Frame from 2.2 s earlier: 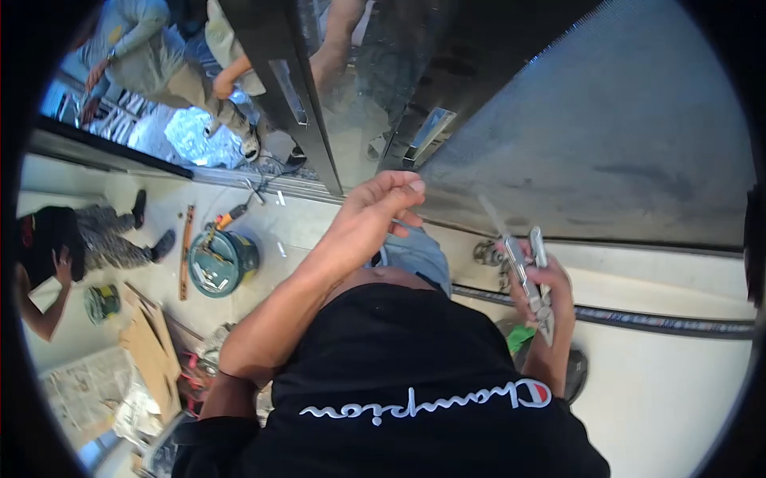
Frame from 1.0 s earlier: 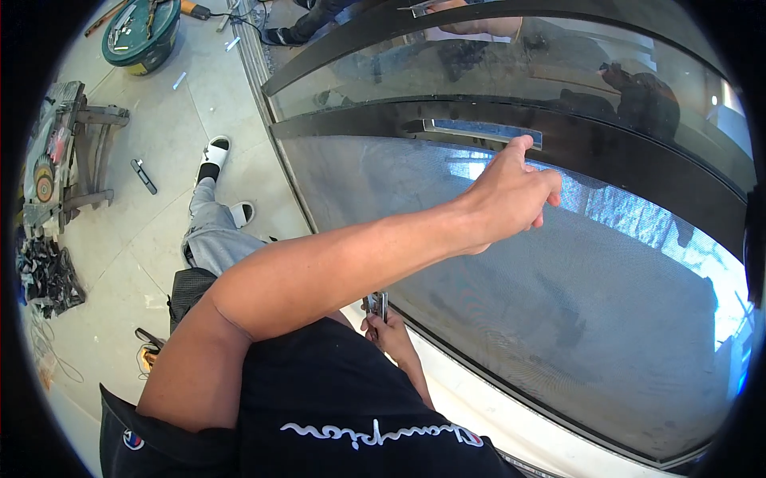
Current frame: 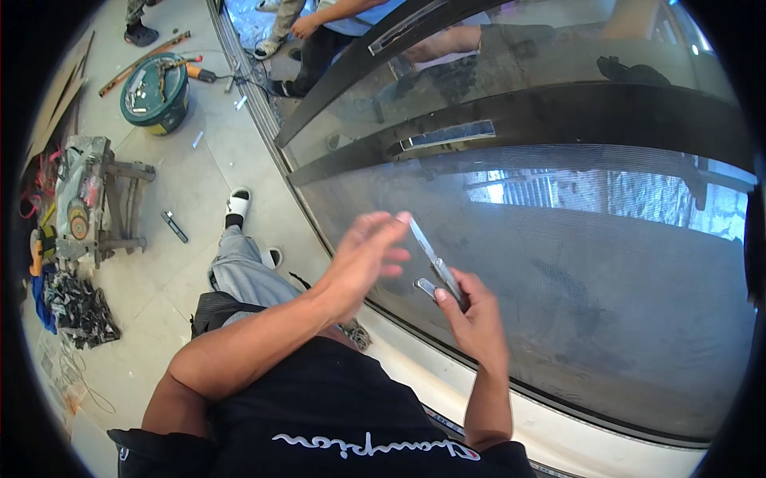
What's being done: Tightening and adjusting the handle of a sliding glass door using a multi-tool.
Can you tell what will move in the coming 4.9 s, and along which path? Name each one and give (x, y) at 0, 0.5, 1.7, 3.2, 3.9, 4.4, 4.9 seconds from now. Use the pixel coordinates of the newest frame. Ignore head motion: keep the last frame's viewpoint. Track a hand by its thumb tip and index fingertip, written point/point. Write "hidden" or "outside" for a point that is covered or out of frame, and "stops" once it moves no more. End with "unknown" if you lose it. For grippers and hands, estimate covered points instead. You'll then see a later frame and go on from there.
silver multi-tool: (442, 278) (447, 248) (520, 145) (519, 122) (506, 102) (512, 95) (510, 96)
left hand: (403, 216)/(395, 224) (459, 210)/(446, 237) (532, 165)/(483, 166) (535, 137)/(531, 159) (532, 113)/(518, 149) (534, 106)/(526, 146) (536, 104)/(522, 149)
right hand: (446, 286)/(443, 274) (452, 270)/(471, 242) (647, 184)/(581, 239) (631, 110)/(595, 187) (599, 60)/(577, 147) (618, 56)/(588, 150) (611, 65)/(585, 145)

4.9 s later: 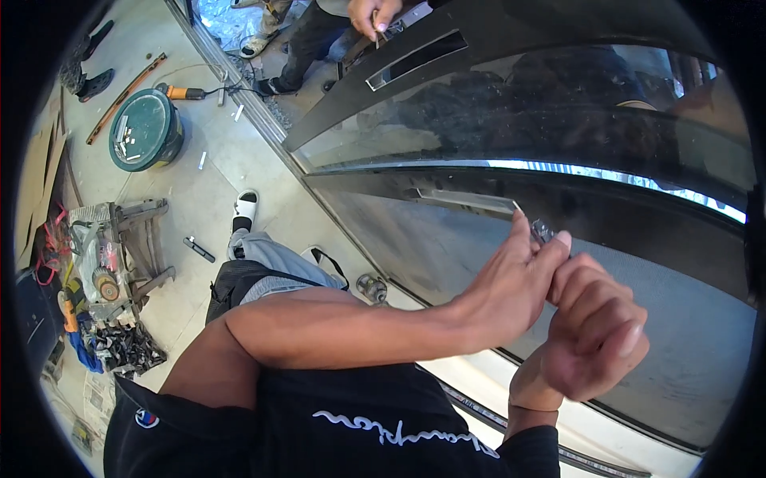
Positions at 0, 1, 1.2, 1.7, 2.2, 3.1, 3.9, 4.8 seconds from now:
silver multi-tool: (542, 234) (540, 219) (542, 221) (548, 241) (548, 248) (529, 254) (534, 244) (541, 248)
left hand: (567, 230)/(545, 242) (565, 223)/(541, 232) (572, 221)/(550, 248) (570, 231)/(540, 236) (564, 240)/(540, 233) (547, 264)/(501, 239) (549, 251)/(542, 254) (546, 250)/(543, 240)
right hand: (634, 328)/(583, 347) (648, 316)/(580, 335) (648, 302)/(584, 331) (642, 342)/(583, 351) (633, 373)/(574, 379) (600, 392)/(549, 374) (599, 376)/(559, 369) (568, 391)/(550, 373)

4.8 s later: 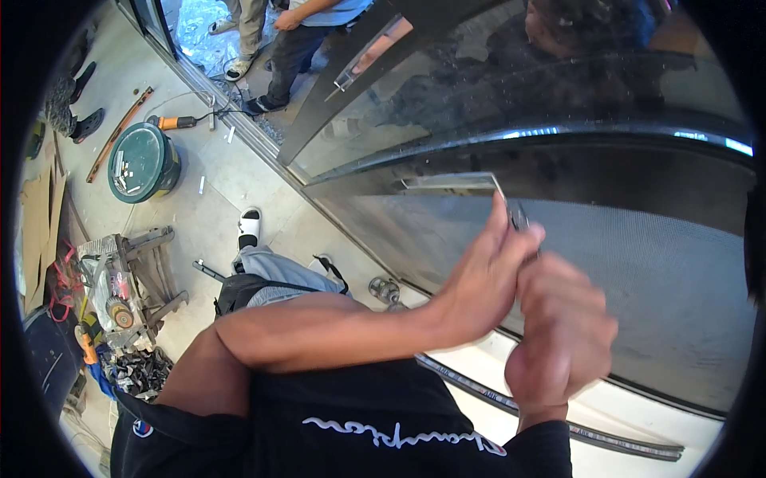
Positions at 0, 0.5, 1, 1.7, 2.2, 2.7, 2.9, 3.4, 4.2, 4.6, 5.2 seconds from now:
silver multi-tool: (518, 217) (510, 208) (516, 199) (517, 198) (512, 210) (510, 191) (512, 189) (518, 200) (525, 229) (521, 213) (509, 182)
left hand: (528, 220)/(529, 213) (523, 216)/(532, 218) (534, 207)/(529, 221) (531, 217)/(501, 200) (527, 221)/(505, 203) (529, 212)/(516, 209) (528, 203)/(524, 210) (523, 192)/(520, 200) (544, 230)/(512, 204) (535, 221)/(529, 214) (533, 204)/(528, 212)
right hand: (551, 358)/(544, 345) (546, 357)/(539, 343) (580, 299)/(557, 322) (579, 289)/(556, 321) (579, 347)/(547, 341) (582, 319)/(556, 335) (579, 307)/(554, 327) (583, 274)/(560, 312) (596, 338)/(555, 341) (585, 361)/(558, 348) (592, 278)/(562, 304)

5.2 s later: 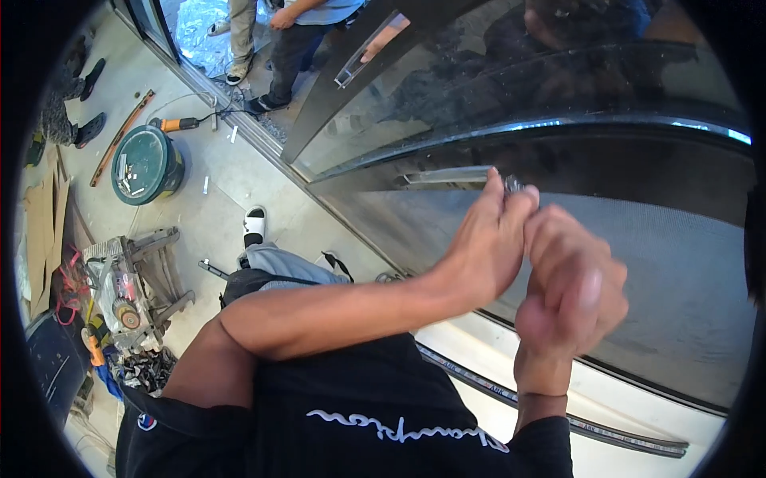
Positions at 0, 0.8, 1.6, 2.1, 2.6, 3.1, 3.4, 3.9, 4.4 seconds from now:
silver multi-tool: (512, 185) (510, 180) (508, 181) (511, 319) (434, 304) (425, 319) (421, 321) stops
left hand: (537, 206)/(532, 214) (531, 193)/(535, 200) (525, 180)/(511, 191) (458, 224)/(446, 186) (475, 185)/(504, 186) (477, 192)/(493, 204) (490, 188)/(498, 204) (489, 191)/(484, 187) (460, 181)/(479, 175)
right hand: (591, 280)/(564, 305) (546, 288)/(539, 302) (572, 258)/(562, 294) (544, 333)/(532, 351) (426, 302)/(427, 325) (426, 292)/(430, 316) (422, 293)/(421, 315) (420, 295)/(419, 316) (415, 295)/(418, 315)

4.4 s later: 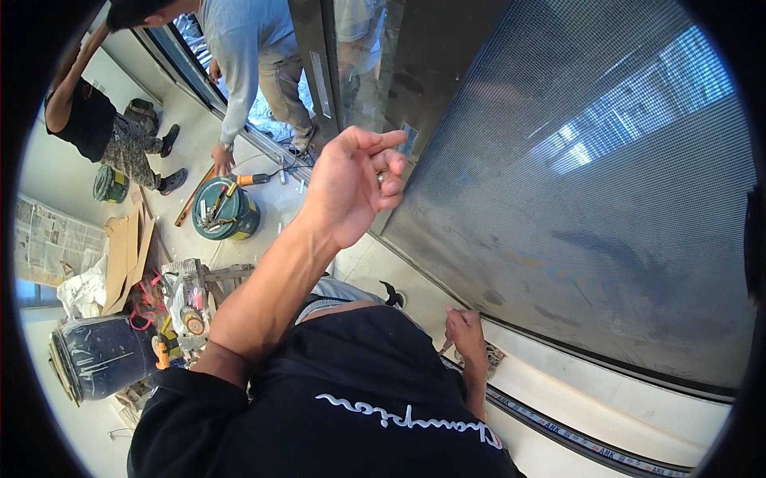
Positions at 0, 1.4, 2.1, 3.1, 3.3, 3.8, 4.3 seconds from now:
silver multi-tool: (450, 338) (437, 258) (434, 244) (427, 237) (420, 238) (415, 231) (439, 315)
left hand: (371, 138)/(407, 135) (444, 238)/(437, 253) (439, 221)/(435, 235) (429, 178)/(433, 210) (424, 181)/(430, 212) (419, 178)/(431, 208) (397, 195)/(394, 165)
right hand: (448, 308)/(453, 331) (436, 293)/(459, 262) (416, 264)/(438, 242) (415, 242)/(424, 214) (407, 242)/(416, 216) (400, 242)/(415, 211) (440, 339)/(440, 310)

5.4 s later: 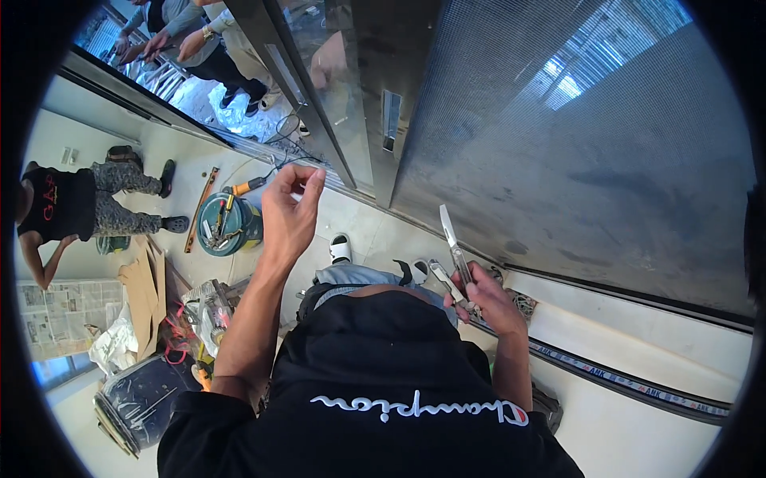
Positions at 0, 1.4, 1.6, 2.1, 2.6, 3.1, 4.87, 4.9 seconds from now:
silver multi-tool: (456, 275) (457, 278) (449, 270) (410, 221) (391, 220) (399, 194) hidden hidden
left hand: (323, 167)/(316, 185) (356, 113)/(339, 115) (328, 113)/(325, 146) (313, 105)/(315, 118) (353, 61)/(337, 84) (387, 147)/(402, 159) (277, 252)/(288, 251) (289, 240)/(296, 242)
right hand: (464, 286)/(455, 279) (451, 298)/(455, 292) (440, 288)/(446, 278) (412, 245)/(402, 236) (433, 183)/(383, 155) (443, 162)/(388, 149) (410, 337)/(419, 337) (411, 341)/(420, 340)

